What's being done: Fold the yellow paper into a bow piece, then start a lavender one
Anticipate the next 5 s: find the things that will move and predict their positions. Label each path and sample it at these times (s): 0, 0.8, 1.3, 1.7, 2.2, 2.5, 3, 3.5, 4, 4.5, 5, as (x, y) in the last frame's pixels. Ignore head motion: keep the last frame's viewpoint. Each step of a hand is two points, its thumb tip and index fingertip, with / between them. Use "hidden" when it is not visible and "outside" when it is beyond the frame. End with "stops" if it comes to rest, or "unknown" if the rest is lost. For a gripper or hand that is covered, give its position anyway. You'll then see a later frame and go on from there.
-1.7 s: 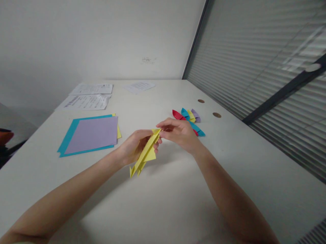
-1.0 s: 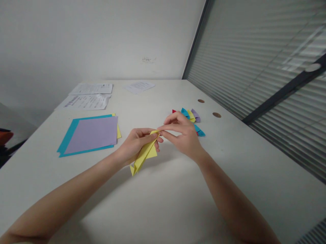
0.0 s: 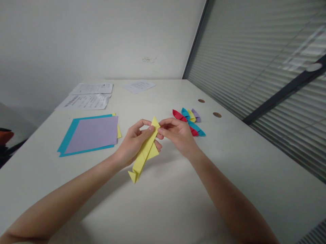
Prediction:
folded yellow paper piece: (146, 150) (153, 137) (156, 131) (156, 141) (155, 142) (150, 145) (149, 145) (154, 145) (158, 160) (146, 143) (147, 147)
left hand: (157, 128)/(154, 128) (157, 133)/(160, 129) (154, 135)/(160, 127) (158, 132)/(162, 128) (157, 133)/(161, 129) (156, 131)/(159, 129) (155, 129)/(157, 133) (157, 130)/(157, 137) (160, 134)/(156, 140) (154, 127)/(154, 133) (159, 131)/(160, 128)
right hand: (157, 130)/(159, 126) (156, 126)/(157, 130) (157, 126)/(158, 128) (159, 127)/(159, 127) (157, 127)/(160, 126) (157, 128)/(161, 128) (156, 129)/(158, 129) (157, 130)/(156, 131) (152, 141)/(147, 140) (161, 126)/(160, 125) (160, 126)/(161, 130)

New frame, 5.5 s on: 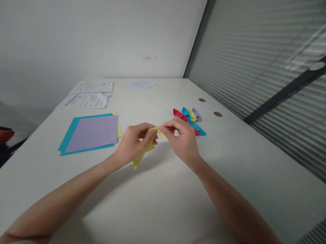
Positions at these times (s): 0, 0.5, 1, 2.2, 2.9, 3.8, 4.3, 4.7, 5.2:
right hand: (161, 126)/(162, 131) (160, 126)/(161, 130) (161, 126)/(158, 129) (160, 135)/(159, 134) (160, 131)/(158, 132) (160, 130)/(158, 132) (159, 130)/(163, 132) (161, 128)/(164, 131) (155, 132)/(158, 133)

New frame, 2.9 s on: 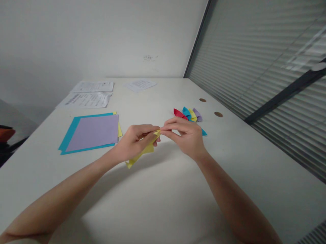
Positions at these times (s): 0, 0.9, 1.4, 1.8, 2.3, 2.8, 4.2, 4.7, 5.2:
folded yellow paper piece: (146, 148) (147, 150) (147, 148) (148, 148) (151, 146) (158, 149) (162, 147) (161, 144) (163, 138)
left hand: (159, 133)/(163, 139) (163, 133)/(163, 138) (161, 131)/(161, 138) (161, 131)/(163, 137) (159, 130)/(161, 135) (160, 132)/(162, 138) (163, 145)/(161, 135) (161, 140)/(163, 139) (165, 131)/(165, 128)
right hand: (161, 130)/(159, 132) (161, 130)/(159, 132) (161, 130)/(164, 132) (162, 127)/(165, 131) (156, 132)/(159, 133) (158, 129)/(159, 132) (166, 144)/(164, 143) (167, 143)/(164, 143) (166, 128)/(167, 115)

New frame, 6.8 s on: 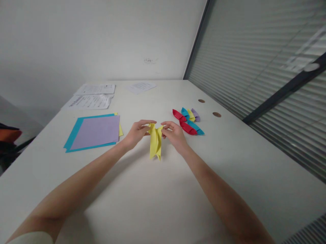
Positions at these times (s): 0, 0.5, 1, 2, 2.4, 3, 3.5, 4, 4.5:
folded yellow paper piece: (156, 141) (160, 134) (156, 122) (150, 126) (153, 135) (154, 141) (153, 147) (151, 149) (152, 149)
left hand: (153, 127)/(155, 124) (154, 133)/(152, 131) (150, 124)/(148, 124) (146, 121)/(144, 120) (148, 129)/(147, 127) (152, 132)/(154, 125) (159, 134)/(160, 134) (159, 135)/(158, 131) (158, 133)/(155, 129)
right hand: (162, 131)/(161, 125) (164, 123)/(163, 123) (166, 125)/(168, 125) (157, 136)/(157, 136) (165, 124)/(165, 127) (160, 130)/(157, 126) (160, 131)/(161, 131) (158, 132)/(159, 129) (159, 134)/(155, 132)

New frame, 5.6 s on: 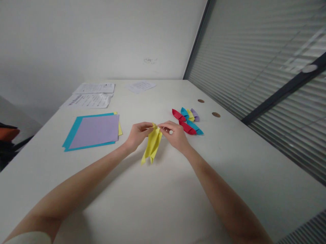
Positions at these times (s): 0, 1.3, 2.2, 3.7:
folded yellow paper piece: (153, 144) (150, 150) (153, 146) (155, 144)
left hand: (156, 129)/(155, 127) (157, 138)/(158, 132) (154, 133)/(155, 130) (155, 132)/(152, 131)
right hand: (161, 129)/(156, 128) (158, 134)/(159, 133) (154, 132)/(156, 132) (157, 129)/(157, 129)

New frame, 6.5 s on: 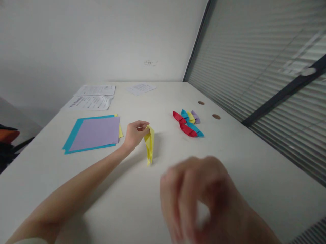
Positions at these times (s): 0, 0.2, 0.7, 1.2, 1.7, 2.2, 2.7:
folded yellow paper piece: (150, 144) (152, 146) (149, 147) (152, 147) (163, 132) (155, 124) (148, 121)
left hand: (150, 129)/(149, 125) (153, 131)/(152, 129) (154, 132)/(152, 129) (156, 130)/(158, 128) (158, 141)/(159, 130) (156, 136)/(155, 127) (153, 132)/(152, 125)
right hand: (171, 194)/(172, 194) (155, 135)/(155, 132) (153, 137)/(152, 134) (155, 134)/(157, 132) (168, 124)/(171, 121) (161, 128)/(166, 119) (155, 136)/(155, 134)

